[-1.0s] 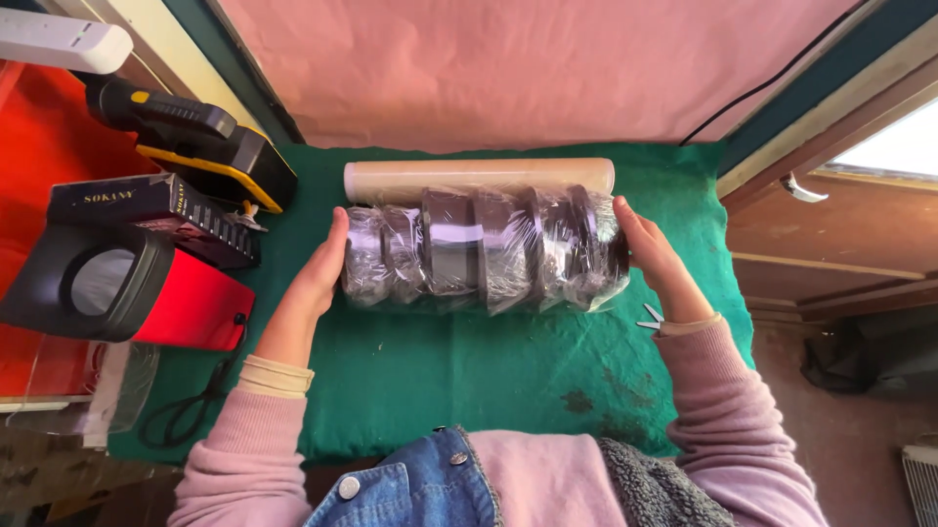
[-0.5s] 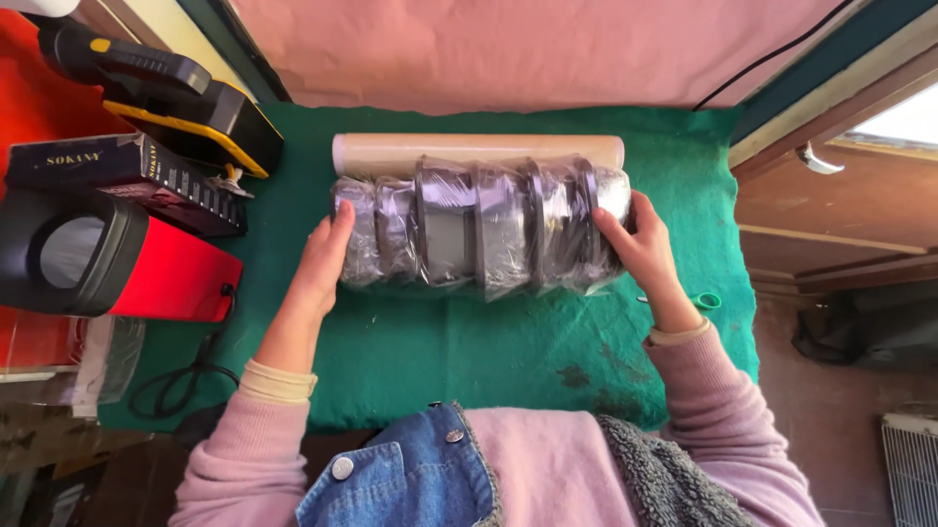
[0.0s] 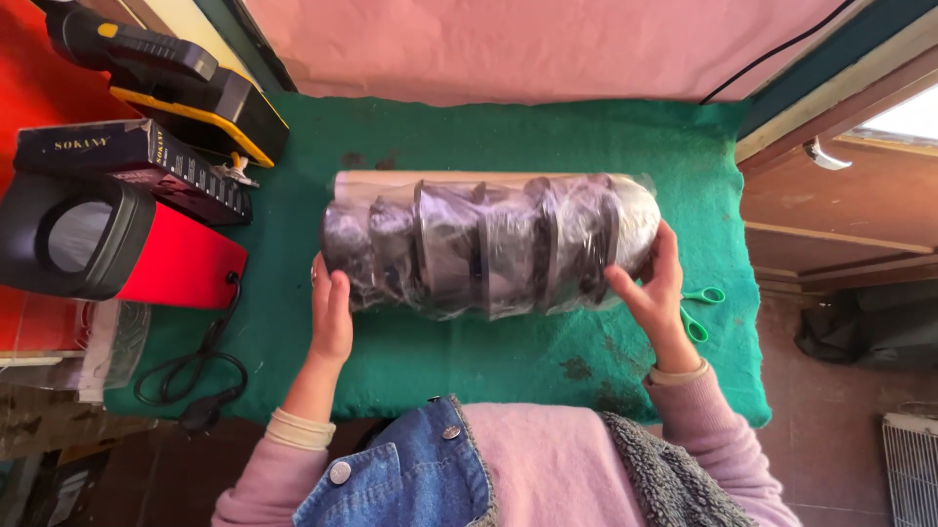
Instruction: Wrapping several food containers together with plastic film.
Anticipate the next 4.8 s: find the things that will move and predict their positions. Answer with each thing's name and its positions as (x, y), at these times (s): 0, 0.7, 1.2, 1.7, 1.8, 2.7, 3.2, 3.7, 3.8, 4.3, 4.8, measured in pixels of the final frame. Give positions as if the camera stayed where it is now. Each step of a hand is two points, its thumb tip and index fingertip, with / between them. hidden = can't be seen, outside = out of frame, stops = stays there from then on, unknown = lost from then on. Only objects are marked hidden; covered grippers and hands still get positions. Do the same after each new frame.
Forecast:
film-wrapped stack of food containers: (488, 246) (498, 285) (502, 314) (497, 299) (497, 297) (489, 259) (487, 266) (485, 259) stops
roll of plastic film: (490, 181) (491, 226) (496, 237) (495, 228) (495, 228) (491, 173) (481, 179) stops
left hand: (335, 274)/(334, 235) (309, 336)/(326, 285) (288, 332)/(328, 316) (339, 242)/(360, 270) (351, 251)/(369, 275) (326, 218)/(363, 212) (380, 285)/(348, 246) (392, 255)/(336, 221) (394, 248)/(323, 199) (363, 226)/(330, 203) (347, 237)/(324, 220)
right hand: (607, 270)/(644, 216) (607, 338)/(668, 283) (725, 355)/(686, 323) (671, 256)/(643, 277) (657, 251)/(629, 280) (642, 244)/(610, 247) (630, 272)/(616, 240) (625, 265)/(605, 238) (626, 266)/(605, 241) (621, 264)/(610, 234) (618, 264)/(610, 232)

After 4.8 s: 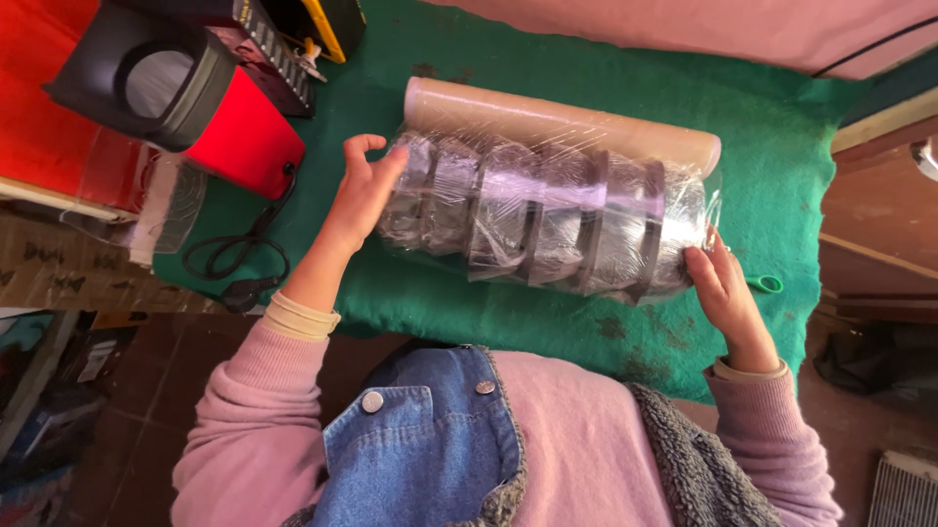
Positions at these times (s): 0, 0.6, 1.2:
left hand: (404, 165)/(380, 142) (440, 185)/(388, 136) (436, 183)/(404, 149)
right hand: (693, 250)/(689, 213) (541, 242)/(566, 147) (615, 224)/(664, 163)

